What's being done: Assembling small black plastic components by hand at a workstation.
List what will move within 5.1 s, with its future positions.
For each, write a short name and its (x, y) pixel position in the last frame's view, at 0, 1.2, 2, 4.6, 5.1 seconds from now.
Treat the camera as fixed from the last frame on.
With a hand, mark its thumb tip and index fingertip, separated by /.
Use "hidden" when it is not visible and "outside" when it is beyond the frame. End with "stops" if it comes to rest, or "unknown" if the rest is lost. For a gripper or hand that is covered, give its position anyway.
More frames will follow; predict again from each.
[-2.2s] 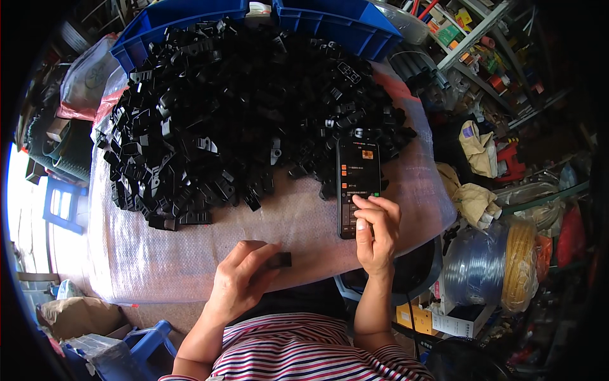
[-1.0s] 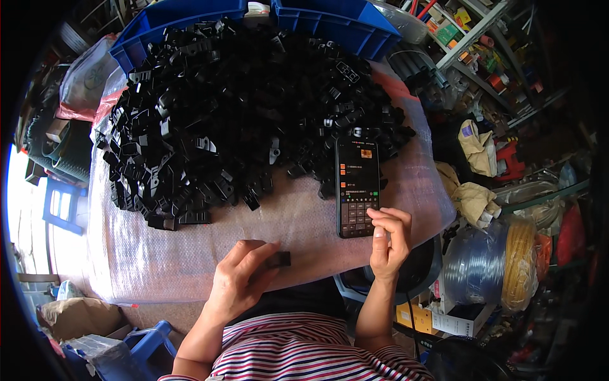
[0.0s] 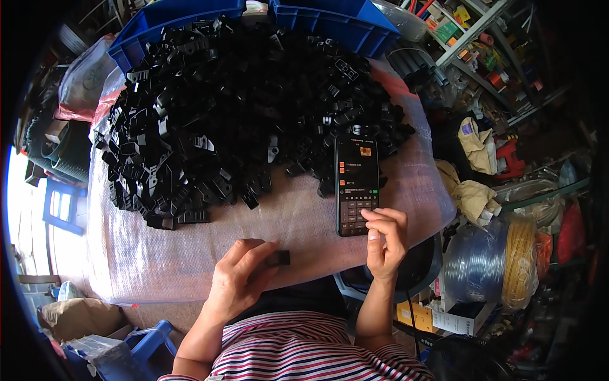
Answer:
right hand: (369, 228)/(369, 223) (368, 226)/(369, 220) (373, 224)/(373, 219) (382, 218)/(379, 212) (379, 213)/(378, 206)

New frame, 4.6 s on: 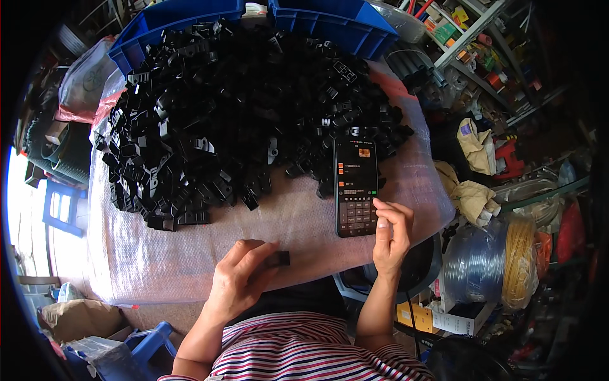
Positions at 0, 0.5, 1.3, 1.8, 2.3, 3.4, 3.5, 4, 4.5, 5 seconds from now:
black plastic housing: hidden hidden (277, 259) hidden hidden (233, 238) (230, 236) (221, 233) (222, 237) (245, 247)
small black plastic insert: hidden hidden hidden hidden hidden (252, 200) (252, 200) (252, 200) (250, 229) (253, 246)
right hand: (381, 218)/(378, 212) (379, 213)/(377, 207) (381, 225)/(378, 219) (373, 236)/(369, 231) (380, 222)/(377, 216) (266, 214)/(264, 196) (252, 210)/(251, 196) (280, 208)/(262, 191) (273, 241)/(251, 234) (255, 257)/(249, 236)

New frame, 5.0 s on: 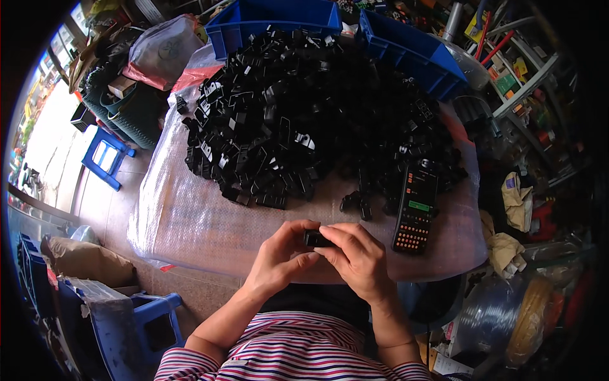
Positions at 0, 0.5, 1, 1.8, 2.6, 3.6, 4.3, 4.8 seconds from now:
black plastic housing: (315, 238) (319, 246) (334, 261) (289, 235) (276, 248) (270, 225) (271, 248) (271, 238)
small black plastic insert: (324, 239) (327, 246) (345, 260) hidden hidden hidden hidden hidden
black plastic housing: hidden hidden hidden hidden hidden hidden (293, 230) (302, 239)
small black plastic insert: hidden hidden hidden hidden hidden hidden (351, 202) (346, 234)
left hand: (314, 256)/(312, 226) (322, 258)/(317, 233) (330, 271)/(330, 249) (279, 227)/(293, 221) (293, 253)/(287, 255) (272, 216)/(280, 193) (279, 239)/(293, 222) (297, 244)/(302, 230)
right hand: (320, 250)/(325, 228) (325, 258)/(329, 237) (339, 275)/(350, 249) (418, 262)/(422, 256) (426, 233)/(430, 223) (341, 229)/(338, 213) (355, 217)/(370, 200) (341, 243)/(351, 223)

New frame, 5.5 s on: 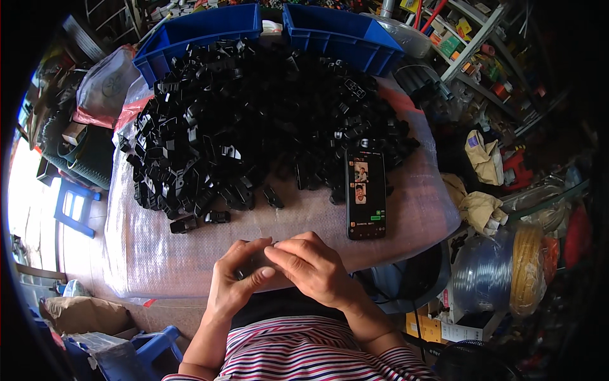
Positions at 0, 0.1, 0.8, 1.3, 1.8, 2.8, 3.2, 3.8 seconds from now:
black plastic housing: (257, 261) (260, 261) (264, 261) (242, 255) (149, 241) (237, 265) hidden hidden
black plastic housing: (184, 224) (184, 224) (184, 224) (184, 224) (184, 224) (256, 252) (256, 252) (166, 201)
small black plastic insert: (272, 197) (272, 197) (272, 197) (272, 197) (261, 232) (268, 248) (266, 251) hidden
left hand: (276, 272)/(268, 243) (279, 273)/(269, 242) (282, 272)/(269, 237) (230, 256)/(234, 239) (169, 231)/(156, 221) (265, 268)/(252, 244) (259, 261)/(244, 241) (143, 176)/(158, 165)
right hand: (282, 265)/(269, 248) (283, 266)/(271, 250) (290, 265)/(281, 252) (267, 243)/(271, 215) (281, 255)/(260, 240) (273, 259)/(270, 244) (265, 252)/(267, 223) (299, 201)/(295, 187)

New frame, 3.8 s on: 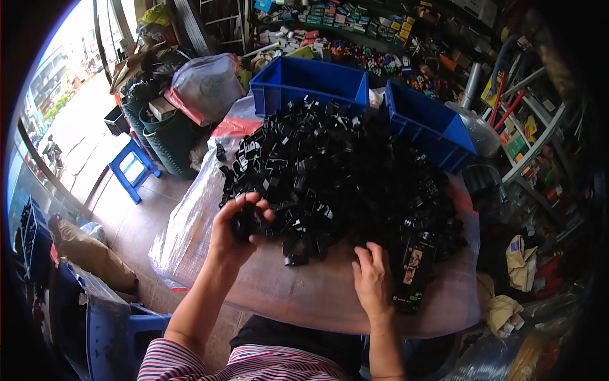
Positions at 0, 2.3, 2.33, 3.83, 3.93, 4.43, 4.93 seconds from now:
black plastic housing: (295, 251) (331, 285) (330, 285) (237, 246) (242, 241) hidden hidden
black plastic housing: hidden (356, 255) (356, 255) (356, 255) (356, 255) (350, 264) (343, 276)
left hand: (238, 192)/(254, 189) (326, 295)/(317, 271) (325, 295)/(317, 271) (249, 242)/(248, 238) (263, 239)/(260, 237) (332, 273)/(344, 255) (341, 287)/(343, 267)
right hand: (357, 263)/(359, 251) (326, 296)/(340, 276) (325, 296)/(338, 276) (371, 263)/(372, 253) (368, 266)/(368, 258) (356, 282)/(360, 271) (351, 288)/(364, 273)

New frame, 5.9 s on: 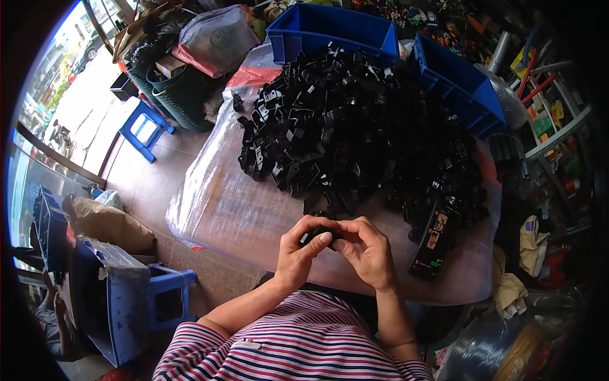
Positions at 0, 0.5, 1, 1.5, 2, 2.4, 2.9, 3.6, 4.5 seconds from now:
black plastic housing: (322, 235) (246, 179) (259, 207) (271, 231) hidden hidden hidden hidden hidden
black plastic housing: hidden hidden (275, 197) (302, 218) (343, 245) (347, 244) (346, 245) (343, 244) (334, 33)
small black plastic insert: hidden hidden (376, 241) (377, 237) (359, 245) (358, 248) (357, 249) (355, 248) hidden
left hand: (328, 237)/(331, 224) (264, 187)/(256, 170) (264, 208)/(263, 196) (292, 229)/(291, 212) (340, 253)/(351, 236) (335, 252)/(345, 235) (336, 251)/(345, 236) (343, 253)/(348, 234) (327, 16)/(339, 18)
right hand: (334, 244)/(335, 224) (383, 222)/(385, 207) (377, 249)/(380, 234) (380, 245)/(384, 229) (361, 254)/(367, 240) (357, 257)/(365, 242) (359, 258)/(364, 244) (359, 256)/(362, 244) (381, 214)/(382, 206)

